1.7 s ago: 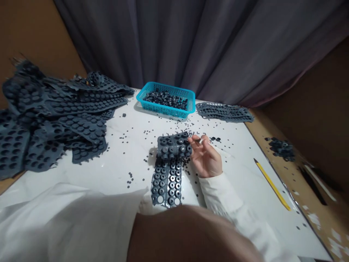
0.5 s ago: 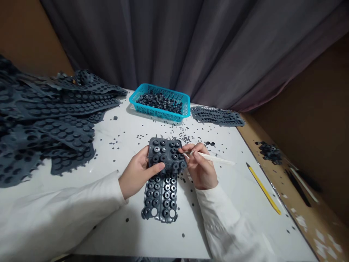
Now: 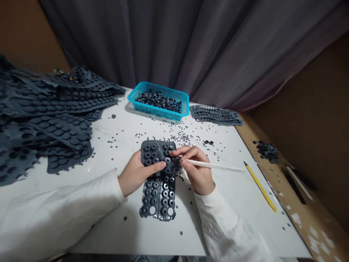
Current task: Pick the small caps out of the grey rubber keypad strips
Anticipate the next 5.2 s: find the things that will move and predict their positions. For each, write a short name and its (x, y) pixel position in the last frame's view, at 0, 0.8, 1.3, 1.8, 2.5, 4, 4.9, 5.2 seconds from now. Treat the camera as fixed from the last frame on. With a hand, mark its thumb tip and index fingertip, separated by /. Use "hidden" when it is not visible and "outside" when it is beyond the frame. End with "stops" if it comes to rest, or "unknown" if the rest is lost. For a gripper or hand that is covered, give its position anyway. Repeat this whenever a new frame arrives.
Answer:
long white picking tool: (212, 166) (214, 180) (215, 183) (213, 186) (216, 166) (201, 154) (205, 157) (218, 156)
left hand: (166, 161)/(162, 150) (165, 159)/(161, 148) (165, 158)/(161, 148) (165, 158)/(160, 149) (162, 157)/(161, 151) (157, 148)/(159, 138) (164, 156)/(158, 138) (165, 157)/(157, 139)
right hand: (182, 160)/(185, 161) (174, 166)/(176, 167) (175, 165)/(177, 167) (172, 167)/(174, 169) (192, 148)/(192, 153) (188, 146)/(188, 151) (182, 150)/(184, 155) (187, 147)/(190, 152)

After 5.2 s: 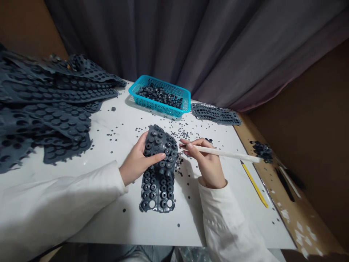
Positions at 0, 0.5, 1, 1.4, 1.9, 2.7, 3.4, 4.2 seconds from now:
long white picking tool: (219, 153) (214, 181) (209, 187) (209, 190) (206, 189) (200, 193) (206, 174) (203, 188)
right hand: (189, 143)/(191, 148) (172, 161)/(174, 162) (170, 162)/(171, 162) (170, 163)/(171, 163) (169, 163)/(171, 164) (169, 164)/(169, 165) (174, 159)/(175, 161) (171, 162)/(172, 162)

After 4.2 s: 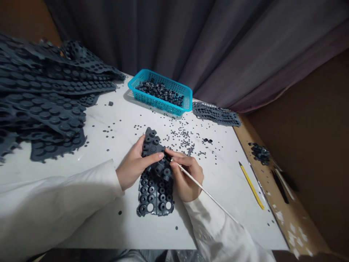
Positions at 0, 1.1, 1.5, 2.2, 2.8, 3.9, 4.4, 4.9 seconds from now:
long white picking tool: (206, 192) (215, 190) (214, 191) (213, 182) (212, 189) (211, 197) (210, 185) (210, 198)
right hand: (172, 163)/(173, 163) (177, 167)/(179, 167) (174, 167)/(177, 168) (179, 162)/(182, 165) (175, 168)/(178, 168) (175, 168)/(176, 166) (175, 166)/(177, 166) (173, 168)/(173, 169)

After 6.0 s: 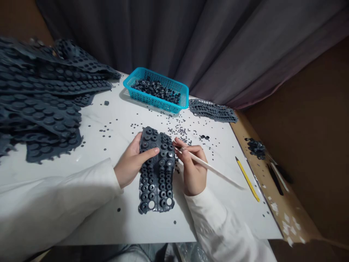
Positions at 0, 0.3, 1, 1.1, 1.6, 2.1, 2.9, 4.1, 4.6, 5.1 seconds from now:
grey rubber keypad strip: (157, 169) (157, 168) (156, 162) (156, 162) (156, 163) stops
long white picking tool: (210, 167) (206, 159) (208, 159) (210, 162) (212, 186) (208, 183) (206, 188) (208, 180) (208, 178) (207, 181)
left hand: (160, 146)/(155, 133) (158, 144)/(154, 132) (160, 145)/(152, 127) (162, 151)/(153, 128) (164, 152)/(154, 130) (163, 152)/(151, 128) (163, 153)/(153, 130) stops
right hand: (184, 149)/(184, 153) (188, 145)/(188, 151) (181, 147)/(182, 149) (183, 147)/(184, 148) (171, 166)/(173, 165) (169, 164)/(171, 164) (170, 165)/(170, 165) (173, 160)/(173, 160) (173, 159)/(174, 159) (171, 162)/(171, 162)

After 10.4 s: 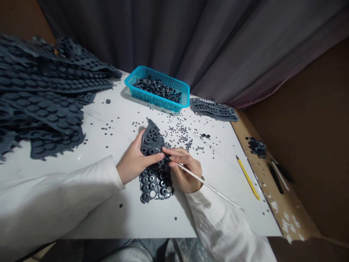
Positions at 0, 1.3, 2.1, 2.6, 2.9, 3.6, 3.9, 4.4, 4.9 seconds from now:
long white picking tool: (207, 185) (212, 166) (216, 191) (211, 189) (209, 183) (210, 181) (210, 185) (209, 190) (212, 172)
left hand: (165, 152)/(156, 131) (166, 159)/(157, 132) (167, 156)/(153, 129) (166, 153)/(151, 129) stops
right hand: (171, 163)/(171, 164) (186, 146)/(186, 147) (180, 163)/(180, 161) (174, 164)/(173, 163) (173, 161)/(172, 160) (173, 160)/(172, 160) (172, 162)/(171, 161) (172, 161)/(170, 160) (182, 152)/(181, 152)

